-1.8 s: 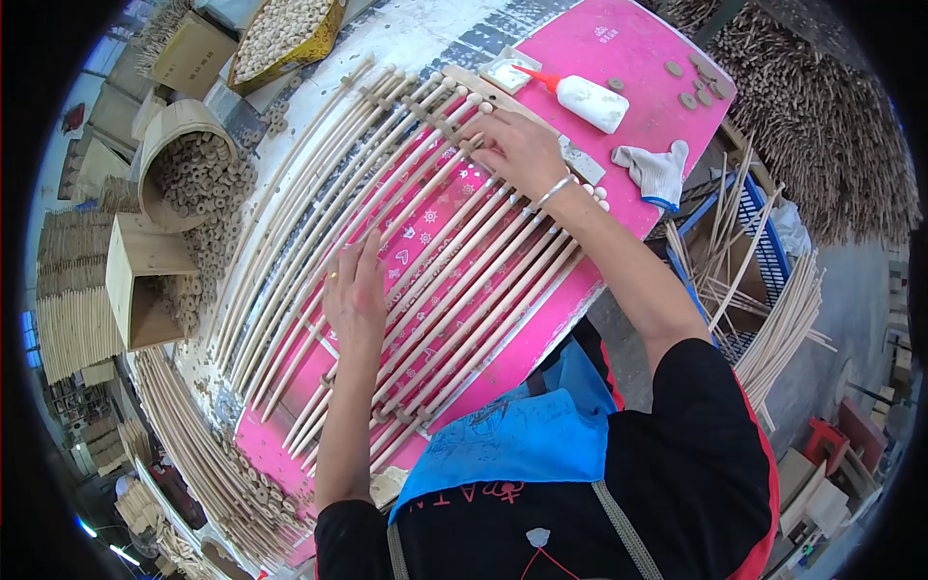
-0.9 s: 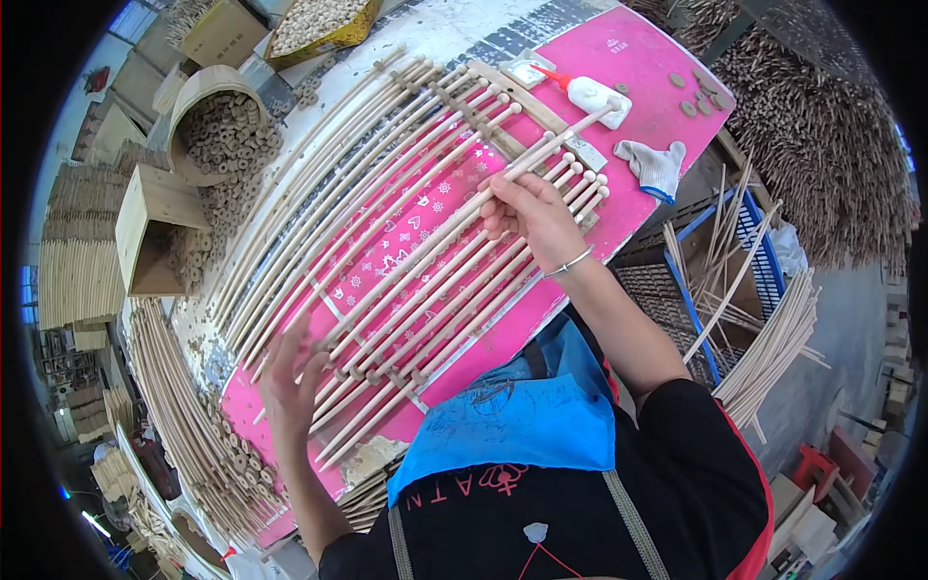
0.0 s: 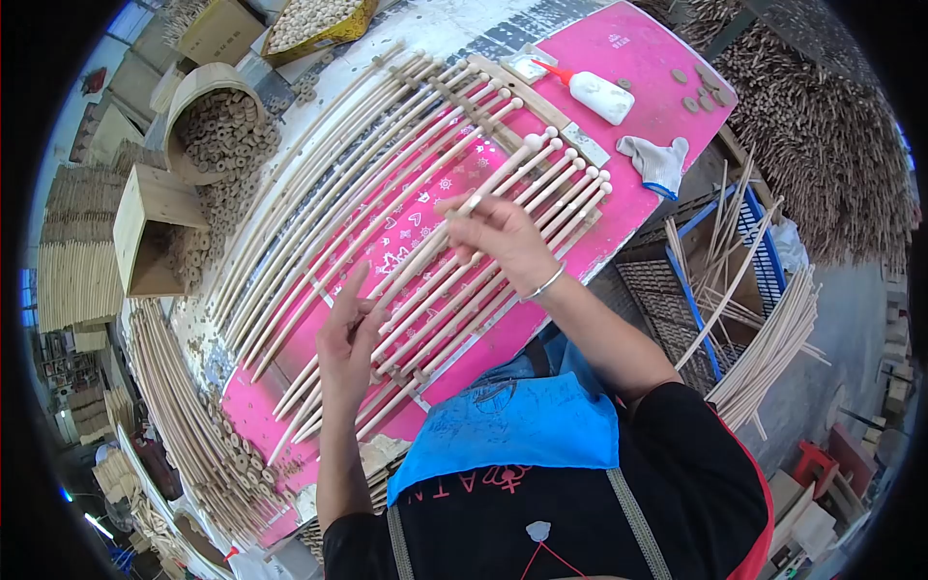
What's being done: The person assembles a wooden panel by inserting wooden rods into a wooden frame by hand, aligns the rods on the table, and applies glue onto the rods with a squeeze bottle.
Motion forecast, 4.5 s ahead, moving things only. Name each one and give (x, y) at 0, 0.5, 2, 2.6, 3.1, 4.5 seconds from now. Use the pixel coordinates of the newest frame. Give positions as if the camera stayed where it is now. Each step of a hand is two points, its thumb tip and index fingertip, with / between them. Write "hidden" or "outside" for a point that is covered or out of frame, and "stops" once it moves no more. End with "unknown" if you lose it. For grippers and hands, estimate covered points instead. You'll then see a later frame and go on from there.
ball-tipped wooden rod with ring: (399, 271) (397, 277) (376, 230) (372, 237) stops
ball-tipped wooden rod with ring: hidden hidden hidden hidden (407, 278) (391, 304)
left hand: (378, 314)/(361, 264) (371, 314)/(370, 287) (402, 219)/(409, 199) (398, 247)/(398, 222) (384, 313)/(386, 283) (388, 322)/(383, 286)
right hand: (452, 225)/(437, 210) (478, 197)/(463, 189) (530, 158)/(526, 166) (545, 185)/(535, 187) (472, 210)/(456, 225) (470, 215)/(462, 203)

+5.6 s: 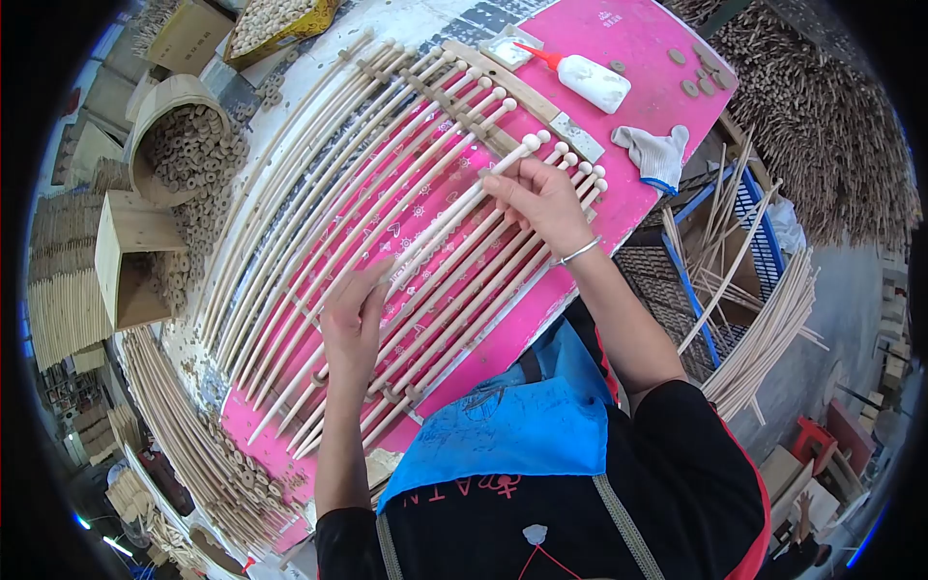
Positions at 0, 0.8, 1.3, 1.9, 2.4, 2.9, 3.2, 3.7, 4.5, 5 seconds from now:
ball-tipped wooden rod with ring: (386, 280) (383, 240) (370, 258) stops
ball-tipped wooden rod with ring: hidden (395, 280) (395, 280) (395, 280) (395, 280) (395, 280) (395, 280) (395, 280) (416, 287) (445, 265)
left hand: (382, 286)/(387, 260) (398, 235)/(402, 208) (395, 300)/(393, 269) (373, 264)/(382, 240) (370, 257)/(374, 231) (364, 247)/(373, 225) (362, 247)/(371, 227) (366, 285)/(364, 256) (362, 365)/(359, 336) (348, 392)/(343, 363)
right hand: (485, 180)/(487, 185) (549, 162)/(541, 158) (546, 204)/(536, 200) (532, 229)/(521, 226) (530, 225)/(518, 224) (533, 224)/(522, 224) (526, 223)/(515, 222) (533, 230)/(521, 229) (480, 231)/(465, 246) (533, 203)/(512, 215)

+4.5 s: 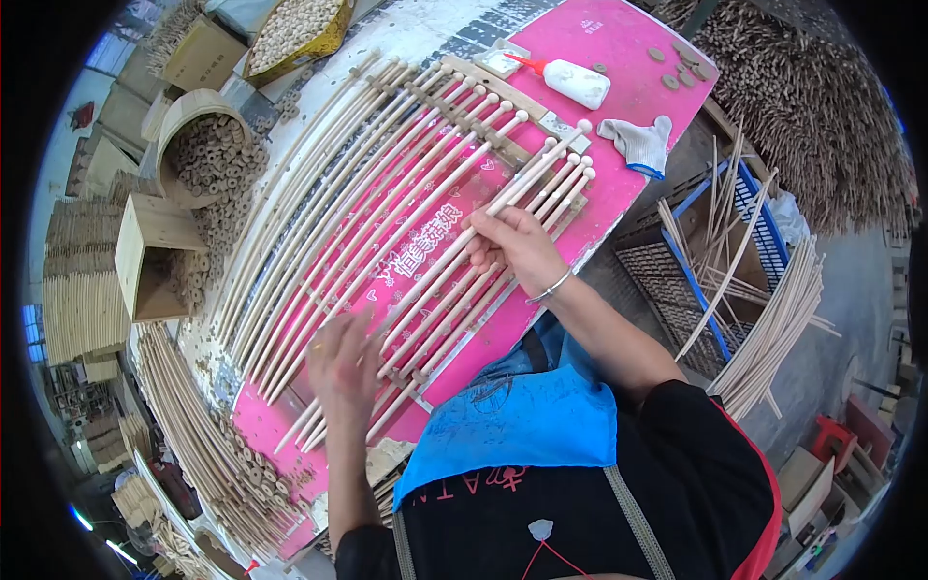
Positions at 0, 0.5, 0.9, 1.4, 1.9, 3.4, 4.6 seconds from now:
ball-tipped wooden rod with ring: (423, 281) (451, 261) (420, 284) (414, 291) (414, 289) (410, 276) (411, 247)
left hand: (369, 339)/(366, 309) (356, 372)/(352, 343) (426, 297)/(405, 244) (407, 314)/(397, 267) (397, 322)/(395, 289) (392, 292)/(399, 270) (408, 248)/(416, 223)
right hand: (476, 213)/(464, 228) (522, 185)/(505, 197) (446, 245)/(434, 255) (447, 265)/(431, 244) (484, 213)/(465, 205) (503, 178)/(504, 196) (519, 157)/(512, 134)

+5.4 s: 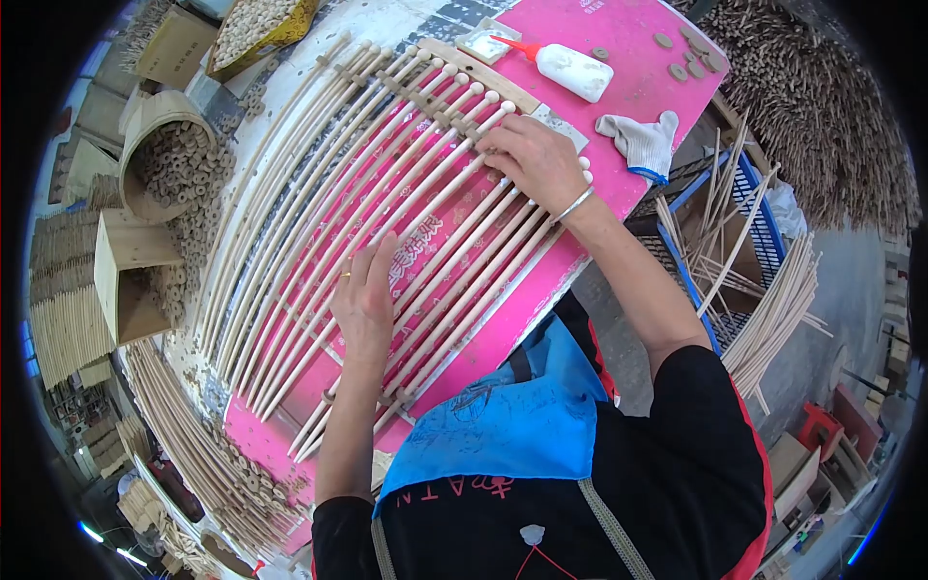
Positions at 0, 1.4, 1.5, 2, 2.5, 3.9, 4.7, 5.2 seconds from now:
ball-tipped wooden rod with ring: hidden (391, 322) (398, 311) (394, 328) (385, 322) (350, 233) stops
left hand: (379, 265)/(387, 238) (393, 355)/(363, 307) (391, 356)/(350, 301) (380, 373)/(366, 329) (375, 364)/(374, 337) (347, 245)/(350, 220) (350, 236)/(352, 213) (365, 277)/(361, 246)
right hand: (488, 159)/(486, 148) (401, 311)/(388, 320) (417, 294)/(401, 290) (470, 249)/(453, 237) (483, 227)/(478, 228) (490, 135)/(482, 104) (461, 119)/(447, 102) (552, 175)/(546, 159)

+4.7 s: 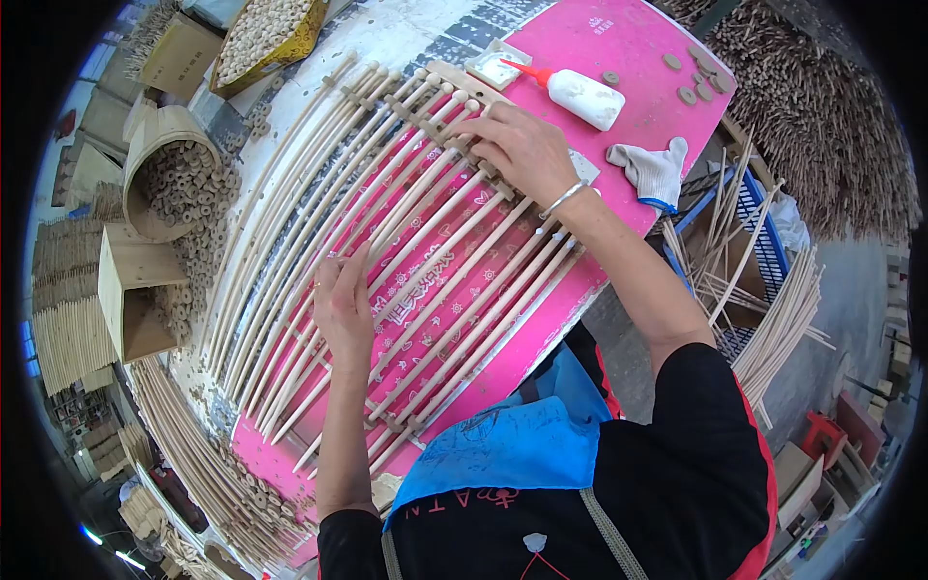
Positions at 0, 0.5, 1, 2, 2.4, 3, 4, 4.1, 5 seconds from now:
ball-tipped wooden rod with ring: (422, 315) (422, 315) (422, 315) (422, 315) (422, 315) (418, 310) (397, 361) (394, 364) (388, 356)
left hand: (361, 268)/(364, 246) (378, 311)/(374, 282) (375, 326)/(365, 300) (382, 322)/(374, 298) (385, 366)/(388, 345) (346, 429)/(328, 399) (396, 383)/(372, 343) (396, 382)/(372, 341) (387, 370)/(371, 336)
right hand: (473, 150)/(459, 132) (565, 212)/(559, 195) (559, 251)/(549, 237) (572, 269)/(562, 256) (544, 273)/(533, 261) (514, 242)/(491, 253) (479, 284)/(461, 264) (482, 277)/(467, 257) (485, 271)/(469, 249)

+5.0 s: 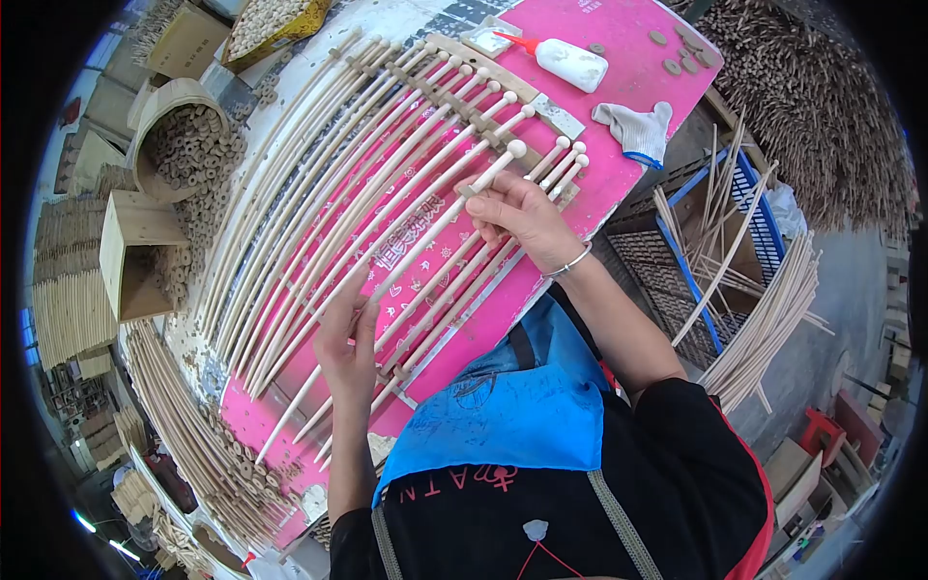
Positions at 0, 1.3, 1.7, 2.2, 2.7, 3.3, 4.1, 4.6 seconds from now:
ball-tipped wooden rod with ring: (376, 296) (377, 220) (377, 220) (358, 238) stops
ball-tipped wooden rod with ring: (431, 289) (431, 289) (431, 289) (431, 289) (430, 291) (399, 284) (388, 299) (380, 300)
left hand: (373, 304)/(359, 268) (396, 212)/(399, 196) (400, 220)/(395, 191) (403, 321)/(403, 294) (395, 344)/(400, 315) (370, 336)/(362, 325) (374, 327)/(372, 310) (369, 324)/(366, 306)
right hand: (470, 200)/(456, 186) (520, 170)/(510, 169) (532, 172)/(518, 169) (553, 196)/(540, 193) (484, 232)/(466, 248) (441, 228)/(430, 242) (458, 215)/(444, 205) (466, 212)/(450, 197)

